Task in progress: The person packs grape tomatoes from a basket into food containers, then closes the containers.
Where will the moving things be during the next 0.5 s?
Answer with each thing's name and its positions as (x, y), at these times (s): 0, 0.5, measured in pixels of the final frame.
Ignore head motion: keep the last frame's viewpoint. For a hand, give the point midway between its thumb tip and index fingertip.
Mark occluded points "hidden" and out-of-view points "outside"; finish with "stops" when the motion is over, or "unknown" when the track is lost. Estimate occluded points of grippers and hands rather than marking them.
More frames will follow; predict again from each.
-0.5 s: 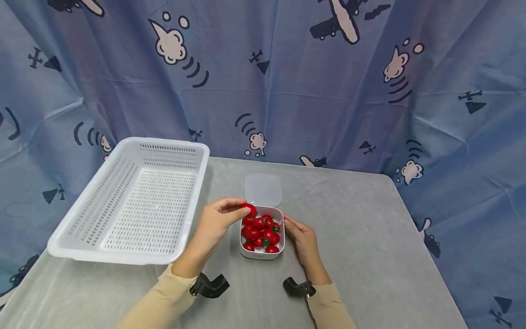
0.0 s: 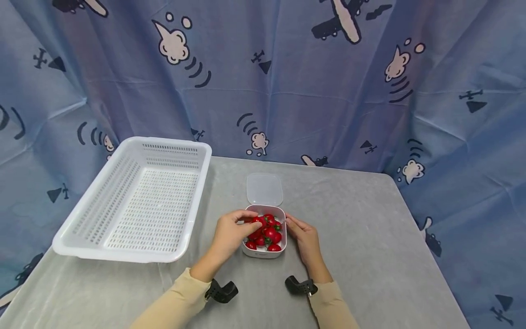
red grape tomato: (255, 220) (258, 232)
left hand: (269, 220) (272, 233)

